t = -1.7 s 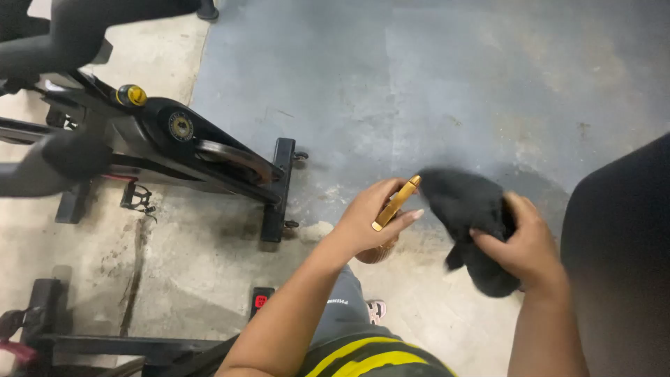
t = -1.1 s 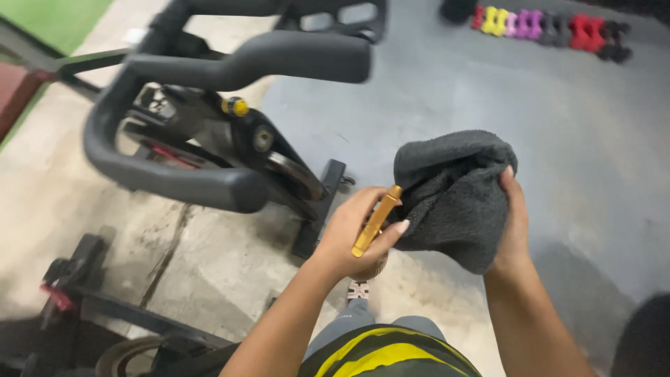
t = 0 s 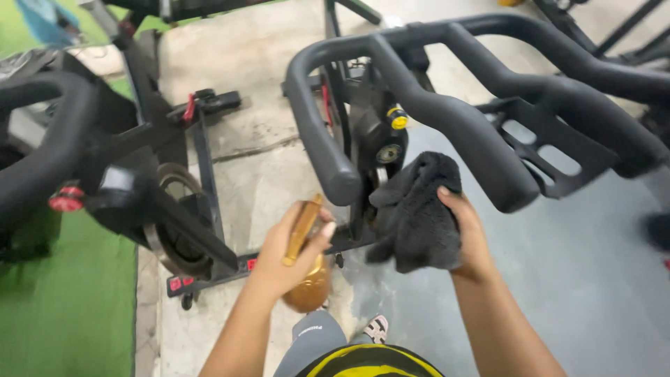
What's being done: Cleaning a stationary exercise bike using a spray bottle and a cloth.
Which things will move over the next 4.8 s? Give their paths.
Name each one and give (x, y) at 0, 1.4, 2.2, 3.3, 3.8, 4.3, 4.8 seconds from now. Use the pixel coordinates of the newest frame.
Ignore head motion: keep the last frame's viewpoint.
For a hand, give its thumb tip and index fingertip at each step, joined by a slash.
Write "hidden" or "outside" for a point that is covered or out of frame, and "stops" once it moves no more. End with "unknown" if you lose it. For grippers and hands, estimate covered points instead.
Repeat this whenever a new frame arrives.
gold spray bottle: (307, 270) (215, 178) (230, 187) (236, 189) (240, 190) (238, 186) (230, 197)
dark gray cloth: (419, 215) (341, 67) (312, 137) (355, 75) (350, 50) (339, 132) (314, 150)
left hand: (329, 228)/(325, 215) (237, 150)/(235, 137) (258, 152)/(258, 139) (262, 155)/(260, 145) (263, 157)/(262, 148) (265, 154)/(266, 138) (259, 164)/(259, 151)
right hand: (443, 191)/(426, 174) (312, 47)/(322, 30) (341, 144)/(315, 125) (341, 46)/(353, 39) (336, 45)/(350, 38) (366, 152)/(351, 132) (330, 180)/(323, 166)

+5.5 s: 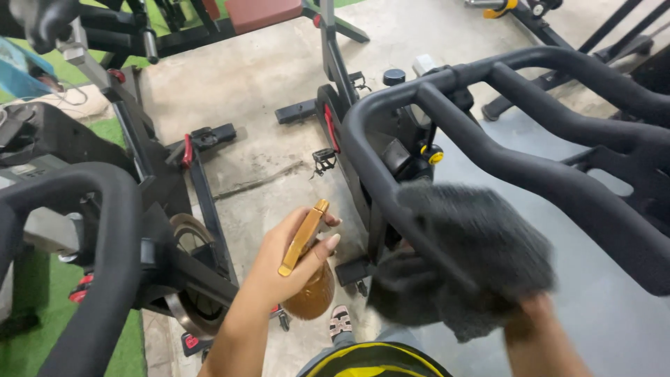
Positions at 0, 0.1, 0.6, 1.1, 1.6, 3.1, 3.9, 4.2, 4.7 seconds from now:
gold spray bottle: (308, 274) (309, 267) (332, 255) (354, 230) (379, 203) (313, 175) (317, 190) stops
dark gray cloth: (466, 257) (425, 240) (406, 258) (483, 250) (590, 238) (455, 136) (439, 109) (421, 100) (344, 92)
left hand: (332, 241)/(330, 221) (337, 235)/(332, 215) (358, 224)/(356, 203) (436, 201)/(434, 183) (496, 199)/(473, 196) (362, 135)/(373, 125) (362, 153)/(368, 149) (364, 155)/(372, 147) (364, 158)/(373, 144)
right hand: (514, 278)/(473, 227) (483, 240)/(441, 218) (452, 206)/(413, 205) unknown

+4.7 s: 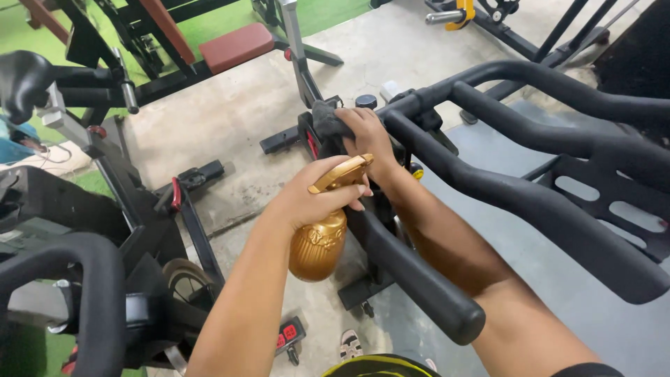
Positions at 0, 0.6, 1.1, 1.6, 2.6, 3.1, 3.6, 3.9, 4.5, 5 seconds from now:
gold spray bottle: (320, 226) (322, 224) (327, 222) (322, 236) (308, 218) (323, 310) (481, 350) outside outside outside
dark gray cloth: (331, 124) (391, 197) (356, 243) (412, 213) (451, 224) (509, 283) outside outside (594, 183) (638, 270)
left hand: (360, 190)/(367, 175) (365, 187)/(368, 182) (370, 185)/(373, 180) (365, 199)/(369, 191) (337, 181)/(342, 158) (329, 274)/(325, 252) (493, 318)/(477, 291) (609, 354)/(577, 322) (622, 334)/(570, 313) (621, 327)/(568, 305)
right hand: (349, 140)/(337, 112) (394, 165)/(371, 168) (362, 173)/(352, 173) (435, 176)/(413, 171) (500, 181)/(463, 163) (540, 232)/(508, 226) outside outside (526, 207)/(505, 193) (643, 252)/(625, 222)

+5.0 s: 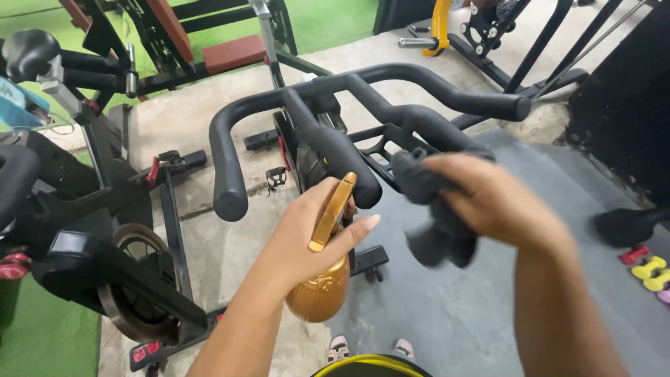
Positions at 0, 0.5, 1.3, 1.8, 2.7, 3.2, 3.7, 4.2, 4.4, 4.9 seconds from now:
gold spray bottle: (320, 267) (367, 278) (464, 221) (457, 201) (445, 206) (450, 206) (446, 197) (454, 180) (452, 189) (443, 181)
dark gray cloth: (440, 204) (447, 139) (549, 103) (505, 143) (488, 145) (458, 124) (467, 131) (498, 103) (477, 114) (410, 89)
left hand: (374, 224)/(348, 210) (407, 233)/(385, 219) (497, 171)/(475, 158) (498, 156)/(471, 154) (480, 159)/(447, 156) (482, 158)/(452, 155) (484, 141)/(448, 129) (500, 118)/(471, 114) (497, 123)/(471, 121) (473, 94)/(454, 118)
right hand: (446, 189)/(426, 159) (370, 150)/(378, 146) (530, 128)/(553, 86) (504, 179)/(505, 152) (513, 152)/(521, 129) (435, 89)/(426, 71) (479, 121)/(476, 98) (528, 126)/(519, 88) (482, 142)/(479, 92) (413, 94)/(412, 70)

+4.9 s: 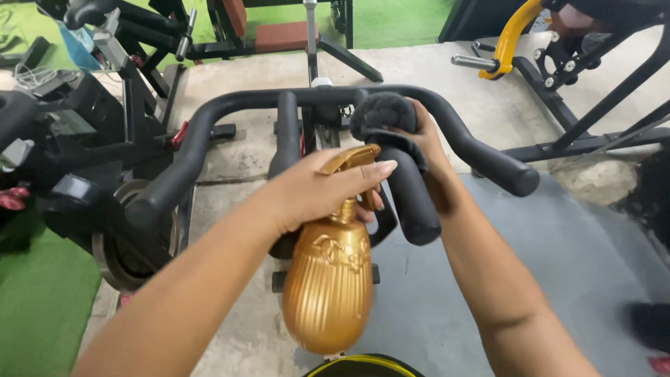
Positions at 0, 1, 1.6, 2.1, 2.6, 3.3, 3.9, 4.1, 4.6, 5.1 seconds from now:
gold spray bottle: (331, 257) (371, 219) (382, 224) (380, 224) (378, 223) (373, 223) (373, 227) (369, 227) (368, 228) (361, 226)
dark gray cloth: (385, 124) (365, 98) (424, 135) (367, 116) (441, 118) (339, 93) (328, 102) (339, 120) (340, 130) (407, 115)
left hand: (386, 166)/(378, 182) (395, 142)/(385, 155) (409, 143)/(397, 156) (406, 141)/(396, 158) (406, 142)/(395, 152) (400, 147)/(389, 157) (392, 146)/(384, 154) (391, 149)/(381, 159) (392, 152)/(383, 158) (384, 150)/(379, 146)
right hand: (386, 129)/(392, 102) (369, 100)/(365, 71) (423, 126)/(409, 124) (406, 105)/(380, 106) (427, 114)/(433, 87) (355, 95)/(339, 72) (351, 111)/(328, 94) (360, 139)/(338, 138) (355, 135)/(329, 123) (417, 136)/(416, 98)

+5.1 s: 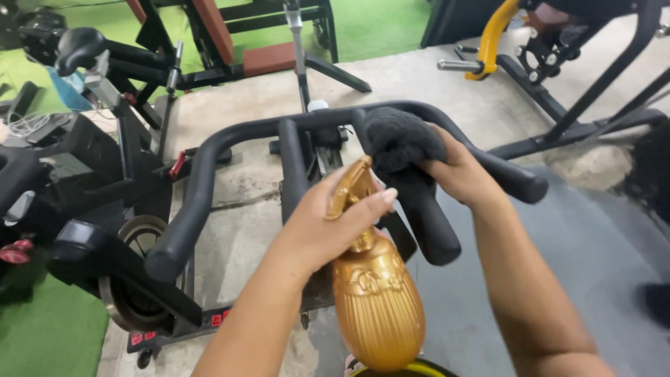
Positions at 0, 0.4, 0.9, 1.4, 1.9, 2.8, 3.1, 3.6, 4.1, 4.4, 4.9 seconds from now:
gold spray bottle: (373, 274) (408, 310) outside (530, 239) (493, 200) (504, 181) (510, 183) (499, 200) (500, 202) (502, 213) (492, 227)
dark gray cloth: (402, 145) (484, 226) (637, 189) (545, 201) (545, 174) (450, 99) (410, 110) (409, 120) (495, 146) (538, 143) (471, 135)
left hand: (388, 197)/(381, 189) (451, 264)/(438, 234) (603, 339)/(565, 284) (548, 176)/(522, 175) (511, 148)/(493, 153) (503, 148)/(483, 142) (506, 148)/(484, 146) (494, 163)/(472, 164) (500, 167)/(481, 160) (507, 174)/(485, 166) (498, 189)/(478, 179)
right hand: (415, 163)/(409, 127) (502, 242)/(491, 208) (666, 173)/(654, 149) (581, 175)/(551, 169) (566, 152)/(543, 148) (452, 101)/(438, 84) (417, 118)/(398, 102) (400, 115)/(383, 89) (496, 136)/(491, 115) (542, 108)/(523, 112) (487, 119)/(469, 127)

